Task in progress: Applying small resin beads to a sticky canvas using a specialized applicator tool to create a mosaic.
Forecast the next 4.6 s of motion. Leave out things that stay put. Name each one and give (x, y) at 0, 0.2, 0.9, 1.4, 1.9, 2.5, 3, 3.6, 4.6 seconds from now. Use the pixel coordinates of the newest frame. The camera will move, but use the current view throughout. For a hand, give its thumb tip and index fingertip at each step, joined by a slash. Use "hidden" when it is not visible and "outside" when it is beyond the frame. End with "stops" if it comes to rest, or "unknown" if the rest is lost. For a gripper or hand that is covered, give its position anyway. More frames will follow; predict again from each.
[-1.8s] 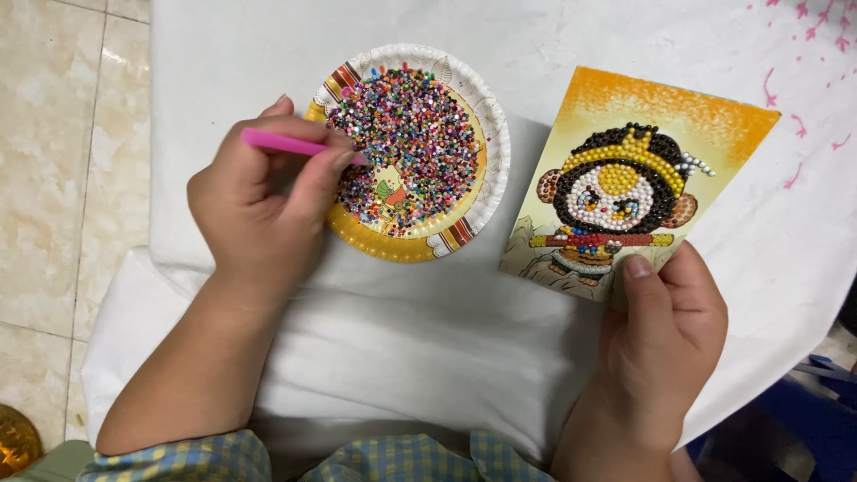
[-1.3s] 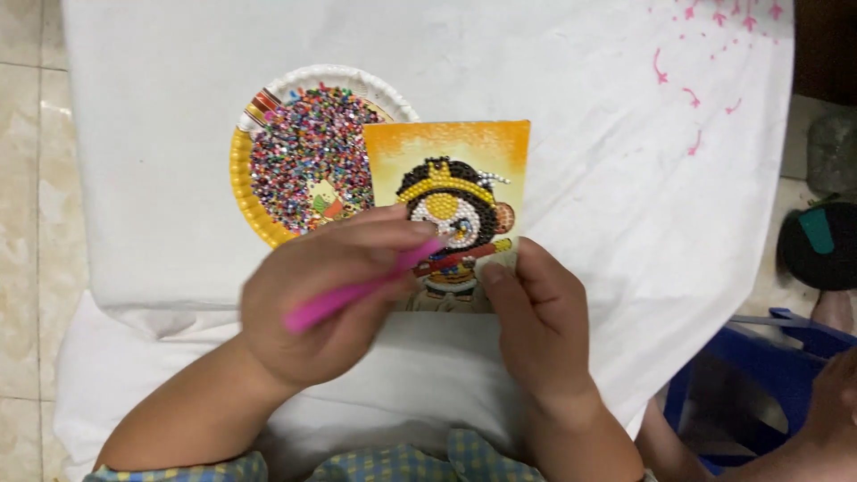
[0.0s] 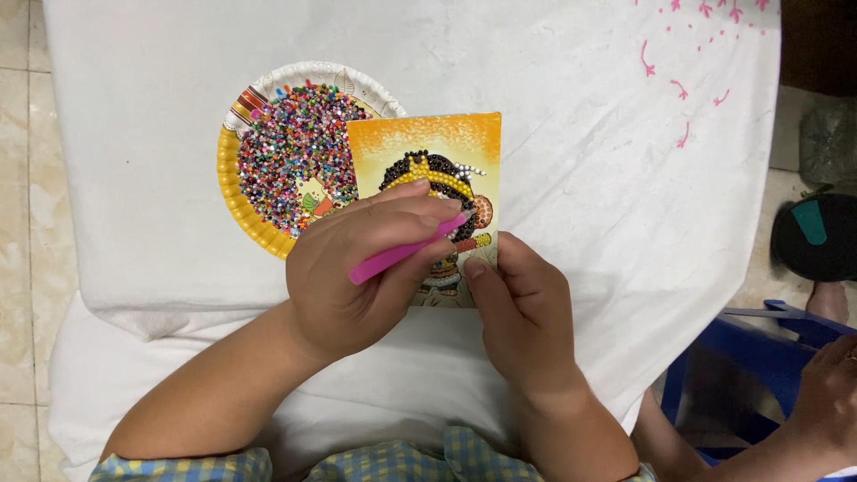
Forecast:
pink applicator pen: (410, 246) (373, 244) (259, 107) (224, 151) (227, 155) (284, 166) (222, 147) (295, 188) (265, 148)
monkey bead mosaic card: (430, 208) (436, 206) (463, 202) (501, 187) (501, 188) stops
left hand: (440, 246)/(434, 227) (407, 242)/(406, 227) (277, 108)/(289, 128) (236, 141)/(254, 156) (244, 148)/(257, 170) (293, 162)/(309, 180) (232, 136)/(249, 159) (312, 188)/(322, 199) (281, 143)/(289, 145)
right hand: (474, 260)/(459, 271) (478, 257)/(467, 274) (500, 253)/(479, 228) (530, 244)/(518, 206) (530, 245)/(517, 209) (528, 247)/(518, 209) (529, 246)/(520, 209) (525, 241)/(503, 213) (528, 242)/(506, 214)

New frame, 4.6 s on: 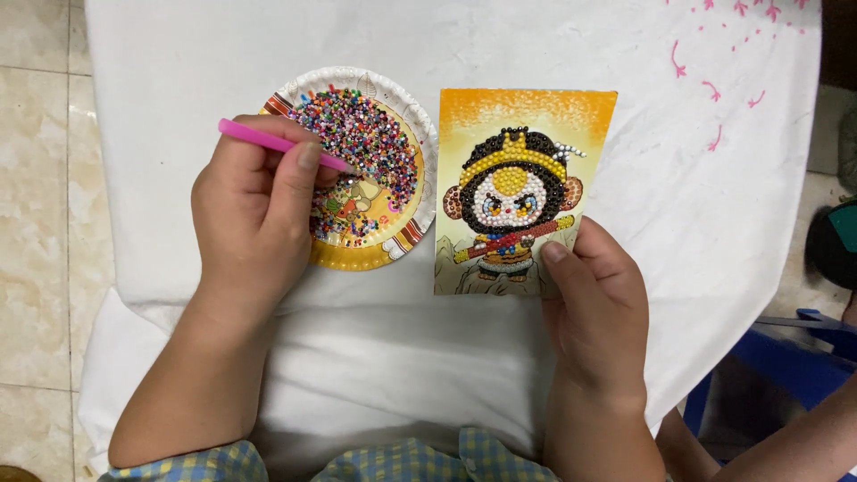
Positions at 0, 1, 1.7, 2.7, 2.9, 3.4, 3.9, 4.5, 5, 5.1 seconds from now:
pink applicator pen: (292, 150) (350, 175) (306, 154) (326, 173) (332, 171) (299, 155) (347, 178) (317, 188) (464, 280) (464, 276)
monkey bead mosaic card: (517, 193) (518, 194) (519, 193) (524, 191) (525, 190) (522, 191) (521, 193) (507, 193) (470, 200) (469, 198)
left hand: (307, 145)/(314, 147) (371, 174)/(379, 170) (322, 152)/(333, 153) (336, 161)/(374, 176) (340, 159)/(379, 164) (310, 145)/(330, 156) (362, 175)/(371, 184) (339, 191)/(354, 176) (476, 282)/(501, 258) (478, 275)/(500, 257)
right hand: (550, 246)/(528, 216) (549, 246)/(529, 216) (549, 248)/(533, 209) (555, 248)/(541, 208) (554, 250)/(540, 207) (553, 248)/(538, 209) (552, 249)/(536, 212) (535, 249)/(517, 221) (513, 255)/(521, 289) (512, 256)/(529, 293)

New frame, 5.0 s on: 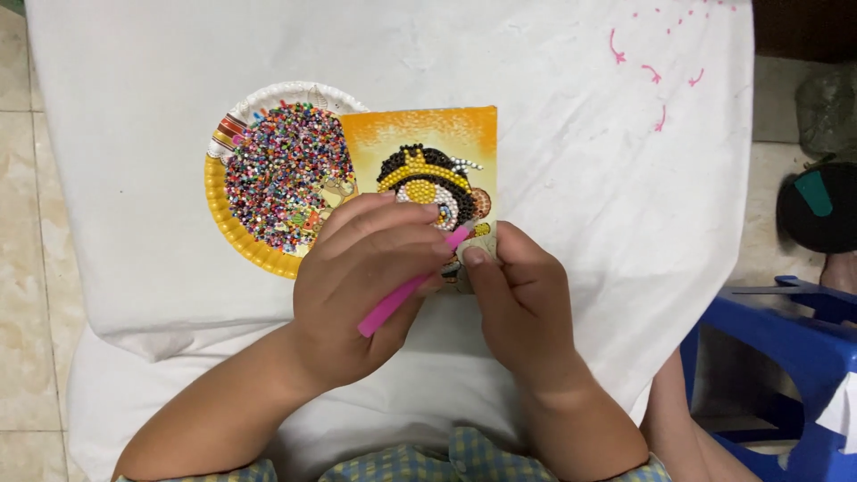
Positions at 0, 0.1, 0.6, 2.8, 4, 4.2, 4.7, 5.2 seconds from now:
pink applicator pen: (416, 278) (417, 275) (417, 262) (326, 194) (318, 247) (243, 208) (271, 195) (287, 196)
monkey bead mosaic card: (426, 199) (424, 199) (424, 196) (428, 185) (517, 167) stops
left hand: (429, 279)/(450, 254) (430, 272)/(450, 253) (431, 259)/(444, 248) (335, 210)/(333, 208) (314, 264)/(310, 242) (257, 223)/(275, 208) (288, 188)/(302, 194) (310, 188)/(315, 195)
right hand: (473, 250)/(483, 282) (473, 250)/(492, 286) (473, 250)/(493, 284) (485, 240)/(467, 244) (543, 227)/(530, 185) stops

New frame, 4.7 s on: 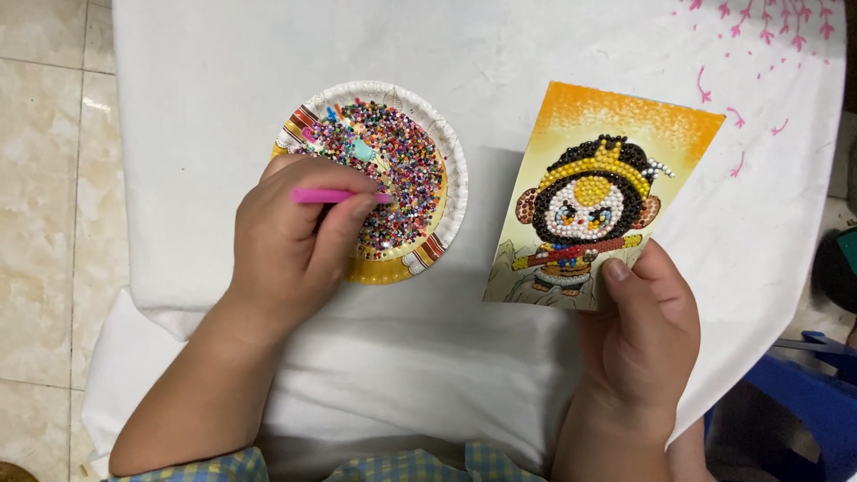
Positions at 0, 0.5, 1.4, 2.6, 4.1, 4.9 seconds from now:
pink applicator pen: (343, 197) (357, 199) (332, 200) (485, 306) (318, 167) (328, 171)
monkey bead mosaic card: (591, 198) (592, 198) (574, 201) (494, 220) (563, 209) (565, 206)
left hand: (362, 193)/(372, 199) (383, 194)/(383, 201) (351, 198)/(367, 196) (491, 299)/(524, 276) (343, 172)/(341, 168) (354, 179)/(351, 178)
right hand: (610, 267)/(602, 216) (609, 269)/(601, 218) (592, 267)/(583, 231) (540, 276)/(530, 299) (588, 272)/(575, 250) (587, 273)/(577, 255)

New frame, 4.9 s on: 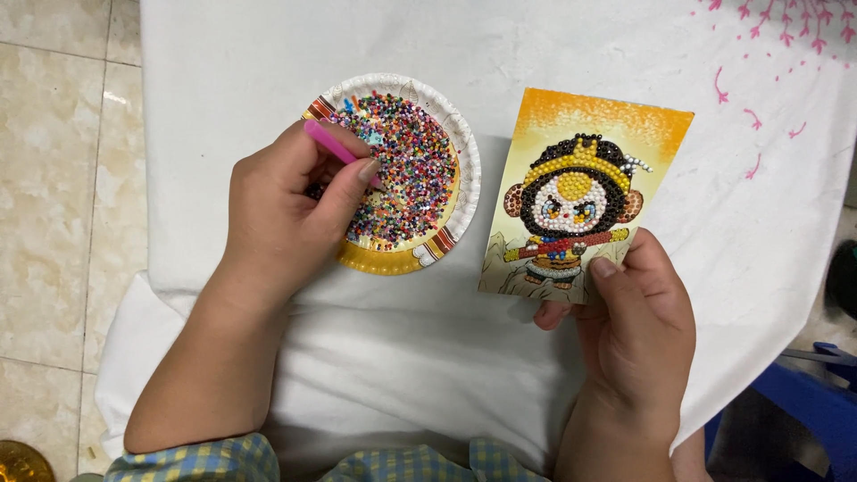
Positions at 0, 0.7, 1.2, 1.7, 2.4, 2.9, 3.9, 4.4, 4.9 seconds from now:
pink applicator pen: (343, 155) (337, 153) (341, 156) (341, 158) (343, 160) (331, 164) (495, 267) (500, 268) (415, 224)
monkey bead mosaic card: (574, 197) (574, 197) (573, 197) (573, 196) (573, 196) (547, 202) (487, 212) (485, 211) (512, 206)
left hand: (367, 164)/(364, 163) (360, 162)/(358, 168) (362, 165)/(360, 171) (367, 163)/(364, 172) (365, 166)/(362, 173) (375, 173)/(367, 172) (515, 262)/(526, 247) (519, 262)/(533, 250) (441, 222)/(443, 215)
right hand: (595, 263)/(585, 247) (594, 263)/(585, 243) (593, 264)/(583, 246) (592, 264)/(584, 247) (593, 265)/(584, 250) (561, 264)/(554, 251) (527, 269)/(505, 257) (527, 270)/(501, 256) (549, 262)/(534, 252)

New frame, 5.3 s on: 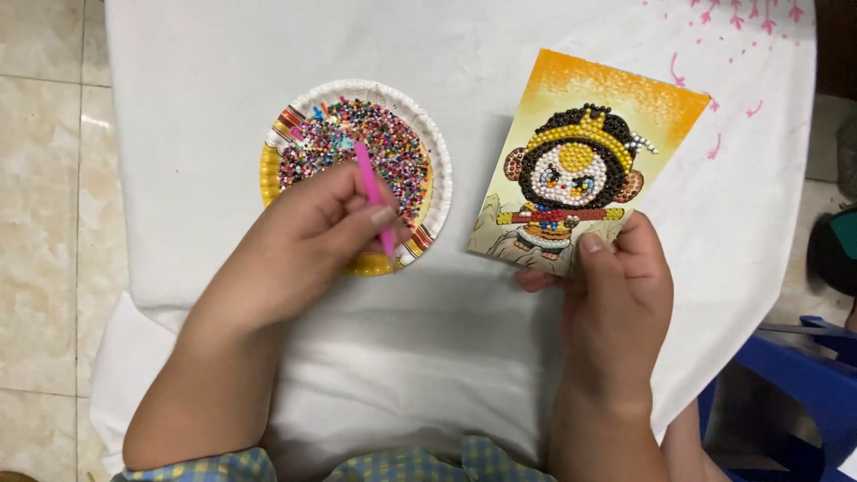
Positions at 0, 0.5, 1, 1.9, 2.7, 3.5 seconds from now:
pink applicator pen: (376, 202) (292, 145) (339, 172) (343, 177) (336, 175) (336, 163)
left hand: (379, 202)/(384, 214) (315, 151)/(315, 146) (361, 184)/(361, 179) (367, 187)/(365, 183) (358, 182)/(357, 182) (356, 175)/(356, 166)
right hand: (585, 236)/(580, 221) (581, 239)/(575, 223) (579, 239)/(575, 223) (578, 239)/(576, 226) (578, 240)/(572, 225) (572, 236)/(567, 209)

